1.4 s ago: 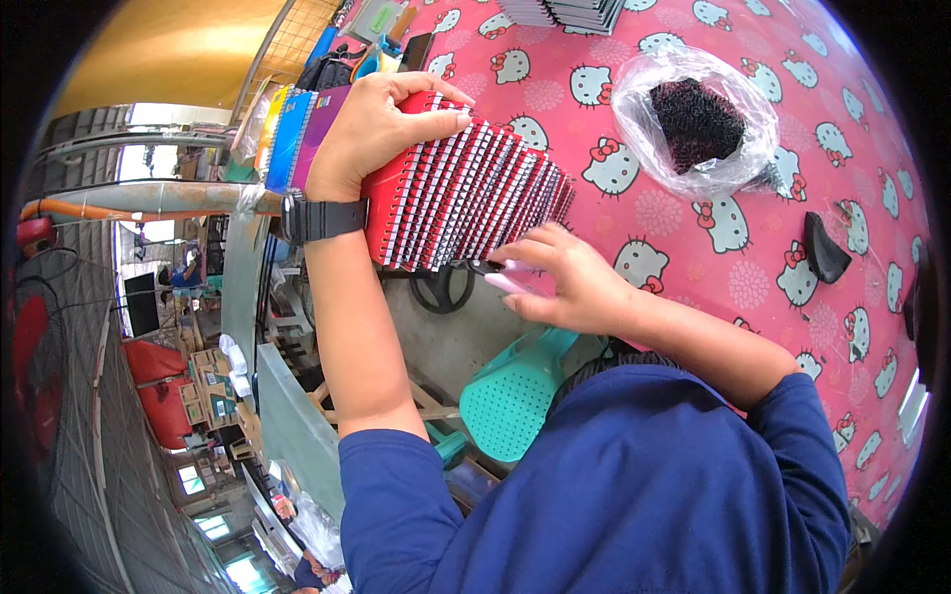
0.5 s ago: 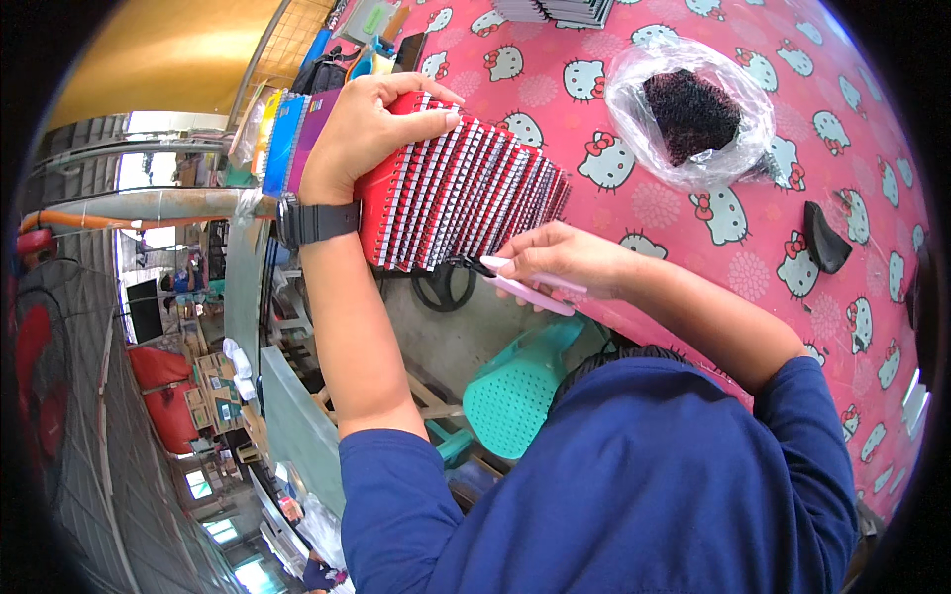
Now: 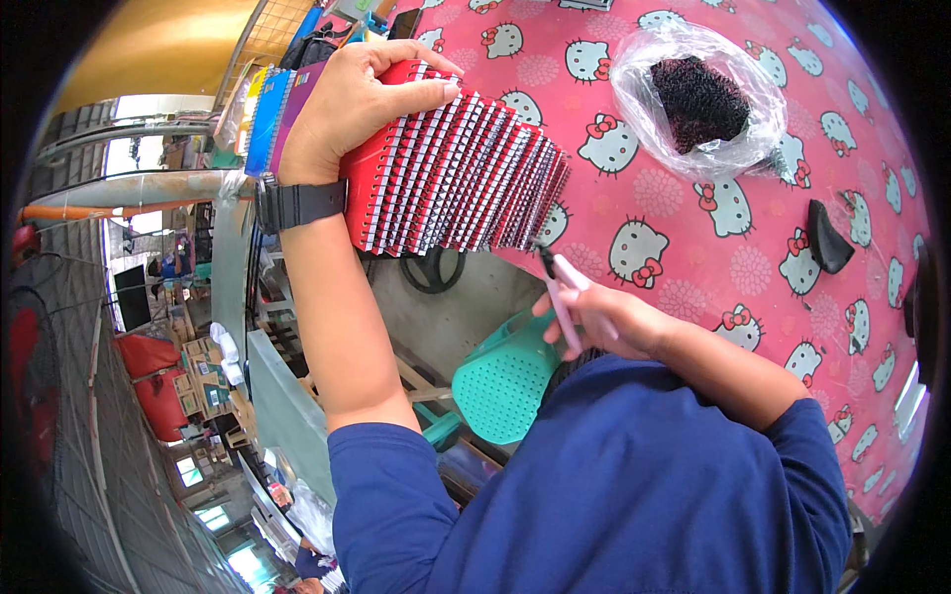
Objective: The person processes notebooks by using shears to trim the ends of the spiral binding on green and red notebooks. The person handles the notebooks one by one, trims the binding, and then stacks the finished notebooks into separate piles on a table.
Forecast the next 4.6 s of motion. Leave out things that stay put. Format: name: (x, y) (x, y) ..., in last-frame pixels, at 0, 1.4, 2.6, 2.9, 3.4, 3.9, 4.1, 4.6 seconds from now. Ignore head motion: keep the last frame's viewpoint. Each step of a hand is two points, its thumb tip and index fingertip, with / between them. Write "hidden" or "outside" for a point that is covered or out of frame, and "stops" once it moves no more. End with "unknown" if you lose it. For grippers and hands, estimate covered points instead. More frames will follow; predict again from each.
pink-handled shears: (562, 288) (524, 264) (528, 255) (535, 264) (544, 261) (557, 257) (563, 254) (569, 254)
left hand: (448, 93)/(449, 79) (440, 93)/(446, 73) (442, 93)/(450, 76) (439, 92)/(445, 75) (443, 98)/(446, 82) (462, 92)/(457, 76) (466, 89)/(457, 71) (470, 86)/(466, 66)
right hand: (564, 290)/(537, 287) (528, 275)/(509, 278) (551, 272)/(518, 241) (558, 289)/(532, 247) (550, 278)/(528, 259) (575, 274)/(539, 231) (576, 273)/(540, 232) (587, 274)/(552, 228)

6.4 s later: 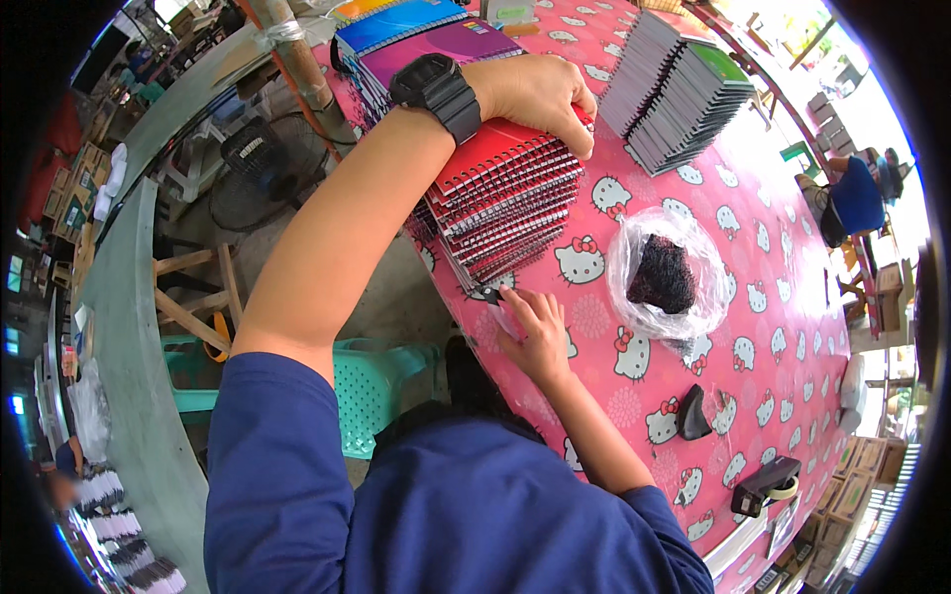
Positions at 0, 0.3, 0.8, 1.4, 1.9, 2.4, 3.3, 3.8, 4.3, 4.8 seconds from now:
pink-handled shears: (505, 313) (507, 314) (507, 319) (503, 321) (503, 324) (493, 316) (489, 314) (485, 318) (483, 313) (480, 311)
stack of red spiral notebooks: (498, 199) (500, 199) (498, 200) (495, 198) (484, 197) (471, 188) (463, 188) stops
left hand: (579, 152)/(574, 138) (578, 155)/(575, 139) (577, 155)/(575, 140) (577, 153)/(569, 139) (572, 150)/(569, 137) (554, 140)/(551, 132) (552, 134)/(549, 125) stops
right hand: (504, 332)/(505, 288) (506, 329)/(503, 301) (506, 336)/(509, 292) (507, 333)/(506, 292) (505, 343)/(507, 304) (488, 331)/(496, 295) (487, 318)/(482, 313) (482, 333)/(490, 301) (489, 330)/(491, 301) (475, 316)/(476, 316)

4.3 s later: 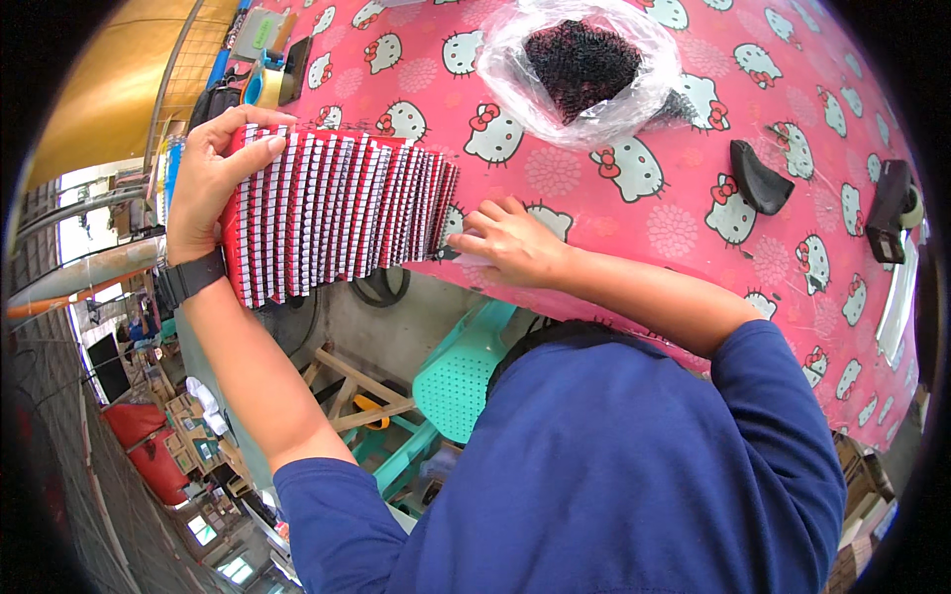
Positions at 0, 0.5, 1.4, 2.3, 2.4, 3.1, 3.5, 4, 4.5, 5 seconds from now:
pink-handled shears: (465, 258) (464, 257) (479, 257) (466, 255) (466, 256) (482, 255) (472, 260) (484, 252) (587, 236) (587, 236)
stack of red spiral notebooks: (336, 208) (337, 209) (341, 201) (342, 195) (342, 196) (344, 194) (342, 194) (336, 195) (322, 185) (354, 163)
left hand: (277, 143)/(287, 129) (279, 142)/(286, 127) (288, 139)/(294, 121) (292, 136)/(299, 121) (292, 136)/(298, 123) (298, 128)/(301, 112) (295, 134)/(301, 119) (282, 125)/(293, 96) (320, 311)/(344, 298) (399, 241)/(410, 221)
right hand: (486, 265)/(460, 244) (460, 268)/(470, 261) (468, 261)/(470, 258) (485, 256)/(474, 242) (486, 254)/(474, 241) (472, 254)/(485, 255) (481, 272)/(481, 248) (492, 254)/(492, 232) (484, 144)/(484, 142) (463, 132)/(456, 150)

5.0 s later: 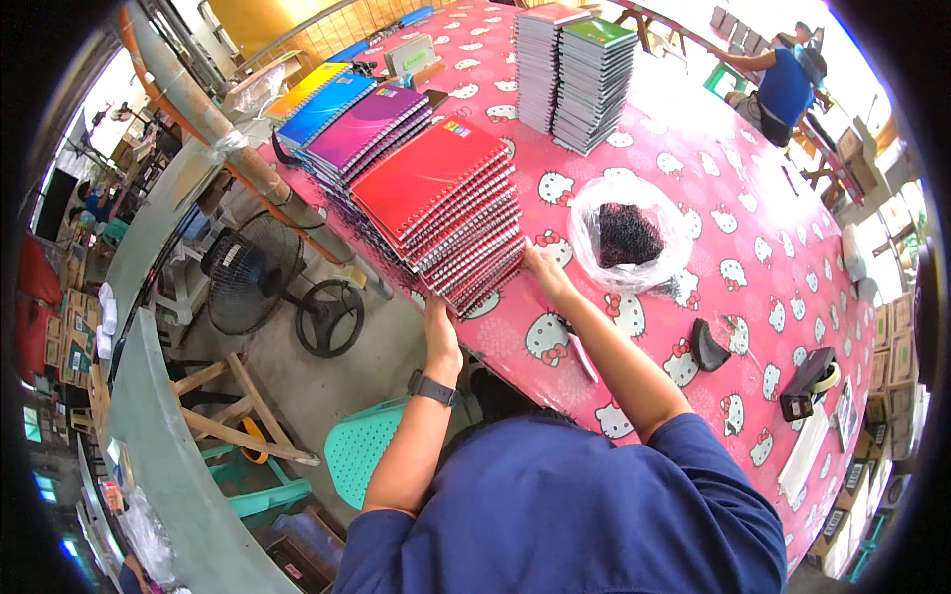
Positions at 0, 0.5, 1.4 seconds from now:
stack of red spiral notebooks: (443, 209) (459, 200) (467, 219)
left hand: (432, 289)/(443, 281) (445, 284)/(438, 268) (420, 275)/(414, 245)
right hand: (526, 239)/(504, 250) (524, 227)/(504, 233) (515, 209)/(501, 210)

